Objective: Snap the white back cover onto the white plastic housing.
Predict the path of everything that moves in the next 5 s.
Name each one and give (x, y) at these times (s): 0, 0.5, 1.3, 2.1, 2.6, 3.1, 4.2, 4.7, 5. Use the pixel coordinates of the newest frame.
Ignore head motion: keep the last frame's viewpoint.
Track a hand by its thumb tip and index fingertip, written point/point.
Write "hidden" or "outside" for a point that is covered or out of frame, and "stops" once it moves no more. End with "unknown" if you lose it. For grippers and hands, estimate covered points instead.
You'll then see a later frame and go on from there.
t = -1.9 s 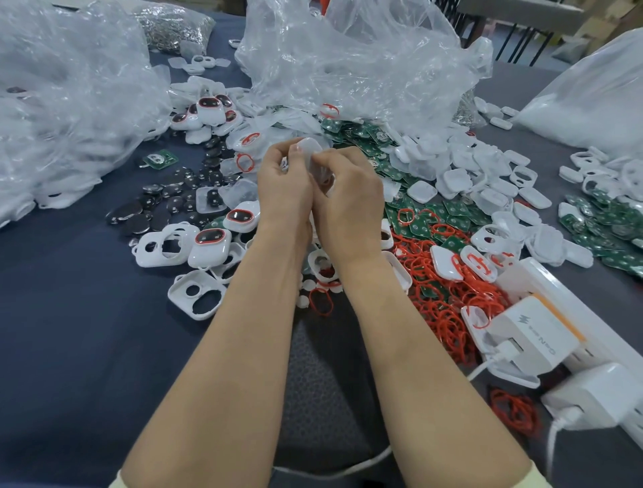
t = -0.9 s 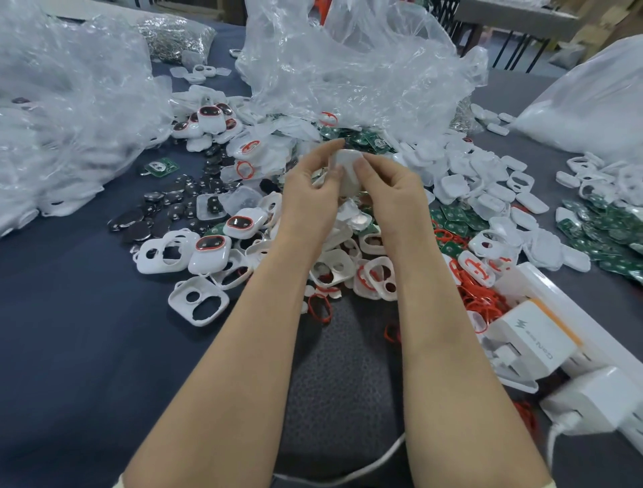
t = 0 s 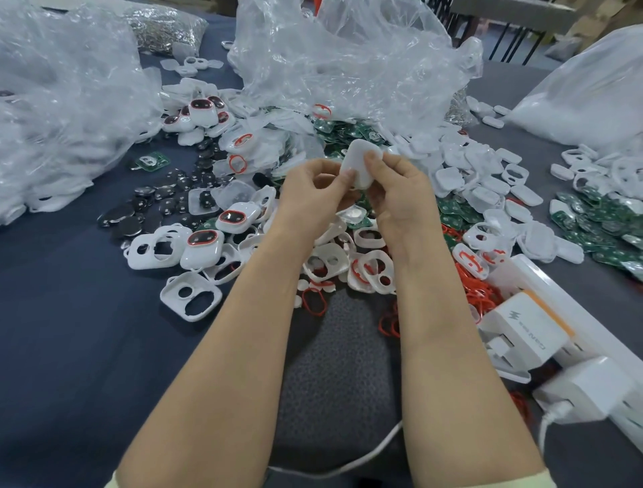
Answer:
assembled white plastic housing with back cover: (361, 163) (340, 148) (339, 165) (345, 168) (344, 161) stops
left hand: (351, 171)/(352, 174) (333, 163)/(337, 168) (339, 171)/(336, 166) (330, 164)/(341, 152) (328, 158)/(332, 157) (327, 160)/(325, 153) (336, 162)/(336, 152) (327, 163)/(330, 150) (324, 162)/(329, 149)
right hand: (365, 158)/(362, 160) (347, 160)/(334, 167) (350, 168)/(346, 171) (350, 159)/(347, 154) (346, 167)/(346, 167) (340, 169)/(340, 169) (350, 162)/(342, 157) (346, 160)/(338, 156) (334, 173)/(338, 167)

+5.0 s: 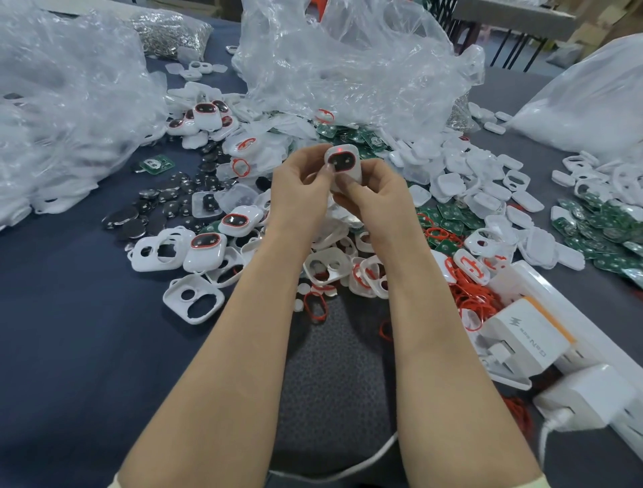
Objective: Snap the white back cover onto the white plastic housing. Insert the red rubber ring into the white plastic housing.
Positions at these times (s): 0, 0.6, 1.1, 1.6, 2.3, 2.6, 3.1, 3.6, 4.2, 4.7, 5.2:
assembled white plastic housing with back cover: (343, 166) (324, 158) outside outside hidden hidden hidden hidden hidden hidden hidden
clear plastic bag of assembled housings: (68, 116) (68, 116) (68, 116) outside outside (76, 106) stops
white plastic housing with two holes: hidden hidden hidden hidden hidden (124, 158) (350, 162) (338, 159) (337, 164) (335, 160) (342, 168)
red rubber ring: hidden hidden hidden hidden hidden hidden hidden hidden (353, 161) (344, 168) (350, 175)
left hand: (327, 167)/(332, 153) (316, 152)/(319, 150) outside (91, 132)/(83, 122) outside outside (337, 156)/(341, 163) (330, 162)/(329, 157) (328, 162)/(330, 160) (330, 160)/(328, 159) (337, 161)/(341, 163)
right hand: (337, 177)/(341, 171) (330, 156)/(323, 153) outside/(13, 56) (176, 79)/(155, 68) (83, 178)/(108, 178) (117, 168)/(125, 161) (364, 149)/(370, 140) (405, 212)/(399, 210) (365, 160)/(365, 148) (353, 174)/(350, 159) (364, 170)/(351, 164)

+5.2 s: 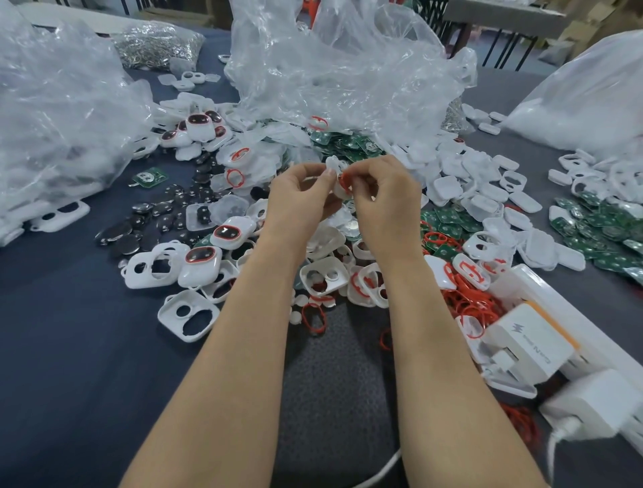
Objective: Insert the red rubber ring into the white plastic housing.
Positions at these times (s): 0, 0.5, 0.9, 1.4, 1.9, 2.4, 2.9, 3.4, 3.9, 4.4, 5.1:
white plastic housing with two holes: (336, 176) (336, 171) (342, 172) (346, 174) (350, 176) (353, 184) (342, 173) (339, 173) (326, 173) stops
red rubber ring: (344, 182) (346, 182) (351, 184) (351, 183) (354, 189) (350, 187) (346, 184) (341, 181) (331, 179) (345, 165) (333, 177)
left hand: (331, 169)/(334, 171) (337, 174)/(334, 172) (337, 172)/(337, 174) (347, 181)/(344, 181) (344, 178)/(343, 176) (361, 191)/(351, 185) (340, 180)/(336, 173) (339, 187)/(335, 174) (318, 175)/(321, 175) stops
right hand: (358, 177)/(345, 171) (348, 176)/(349, 179) (361, 179)/(359, 178) (360, 176)/(359, 181) (362, 180)/(362, 186) (365, 187)/(364, 193) (354, 177)/(342, 188) (348, 181)/(340, 188) (326, 188)/(326, 191) (340, 170)/(349, 160) (331, 182)/(340, 161)

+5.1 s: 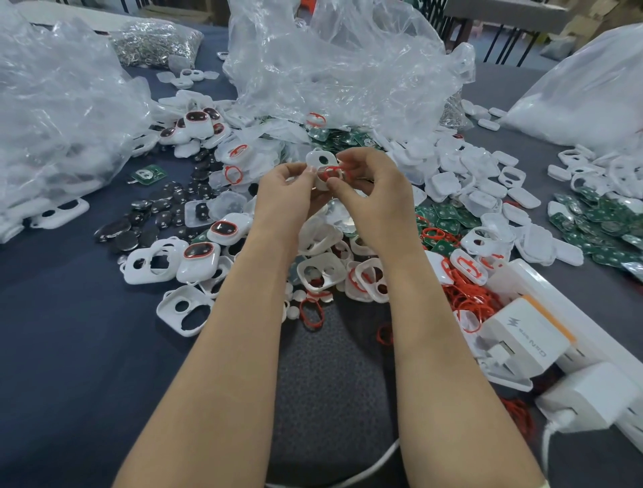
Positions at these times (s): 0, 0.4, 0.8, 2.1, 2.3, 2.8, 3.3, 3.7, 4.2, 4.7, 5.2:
white plastic housing with two holes: (323, 169) (319, 164) (332, 167) (338, 177) (338, 178) (337, 178) (338, 173) (313, 172) (146, 151) (168, 146) (320, 160)
red rubber ring: (331, 173) (332, 166) (339, 179) (343, 185) (343, 185) (346, 188) (342, 181) (298, 175) (240, 166) (178, 157) hidden
black oval panel: hidden hidden hidden hidden hidden hidden hidden hidden hidden (231, 152) (323, 171)
left hand: (311, 170)/(316, 169) (321, 172)/(313, 167) (336, 172)/(327, 168) (328, 174)/(331, 173) (328, 173)/(331, 173) (346, 177)/(334, 177) (332, 176)/(329, 170) (329, 171)/(332, 162) (150, 152)/(161, 160) (164, 152)/(181, 154) (310, 169)/(326, 173)
right hand: (329, 179)/(337, 157) (332, 174)/(331, 163) (352, 173)/(351, 175) (357, 174)/(355, 178) (357, 173)/(355, 177) (358, 175)/(354, 179) (349, 178)/(343, 182) (325, 155)/(317, 165) (213, 156)/(212, 151) (239, 147)/(233, 150) (331, 167)/(328, 164)

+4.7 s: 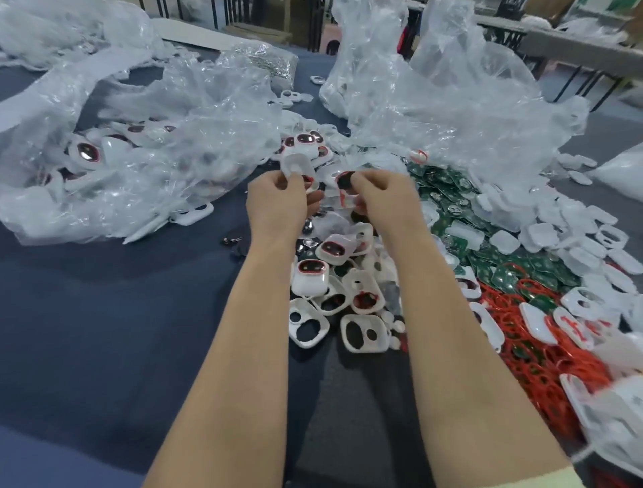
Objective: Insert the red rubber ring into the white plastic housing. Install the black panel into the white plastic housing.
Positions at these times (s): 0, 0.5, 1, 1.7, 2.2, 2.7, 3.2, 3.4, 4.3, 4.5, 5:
white plastic housing with two holes: (298, 171) (430, 201) (442, 210) (435, 212) (432, 216) (437, 205) (437, 212) (436, 210) (432, 219) (429, 219) (421, 210)
red rubber ring: (304, 182) hidden hidden hidden hidden (437, 198) (440, 207) hidden hidden hidden hidden
black oval panel: (346, 181) (434, 213) (434, 219) (429, 222) (420, 221) (437, 199) (440, 207) (439, 207) (435, 211) (436, 209) (442, 205)
left hand: (292, 176)/(309, 180) (420, 208)/(434, 214) (435, 220)/(448, 212) (426, 227)/(433, 217) (414, 215)/(430, 208) (424, 202)/(424, 206) (421, 213)/(426, 201) (423, 208)/(430, 198) (423, 219)/(434, 211) (423, 211)/(433, 204) (413, 207)/(418, 198)
right hand: (355, 179)/(346, 180) (442, 210)/(442, 207) (439, 215)/(446, 213) (436, 219)/(444, 220) (432, 220)/(446, 188) (440, 207)/(443, 205) (439, 216)/(441, 198) (436, 208)/(441, 203) (437, 215)/(436, 192) (439, 214)/(433, 192) (448, 207)/(452, 196)

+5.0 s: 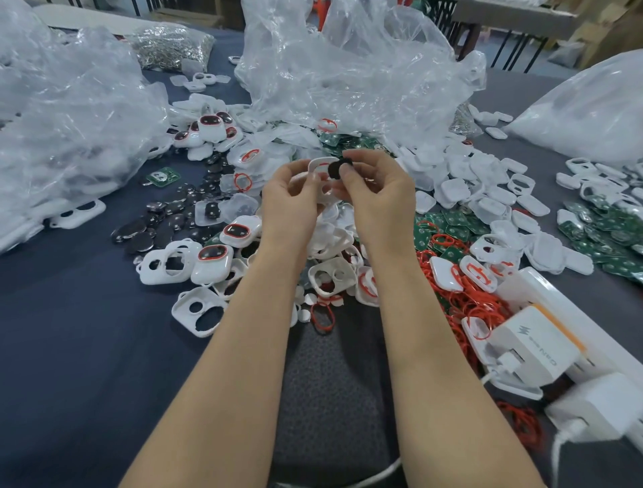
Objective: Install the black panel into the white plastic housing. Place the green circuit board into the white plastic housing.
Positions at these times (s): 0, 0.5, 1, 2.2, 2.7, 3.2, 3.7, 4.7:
white plastic housing with two holes: (323, 177) (339, 179) (340, 185) (270, 177) (277, 176) (284, 175) (313, 173) (327, 171)
black oval panel: (339, 168) (338, 170) hidden (268, 170) (274, 170) (281, 168) (312, 167) (326, 164)
small white round button: hidden hidden hidden hidden (295, 273) (310, 225) (325, 175) hidden
left hand: (315, 175)/(318, 165) (336, 177)/(334, 169) (331, 175)/(335, 178) (268, 172)/(256, 163) (274, 171)/(263, 163) (281, 172)/(272, 162) (311, 193)/(313, 160) (323, 189)/(328, 172)
right hand: (345, 170)/(346, 158) (344, 169)/(344, 165) (343, 181)/(344, 175) (289, 286)/(282, 269) (317, 279)/(298, 264) (291, 264)/(289, 261) (330, 178)/(319, 171) (329, 176)/(345, 168)

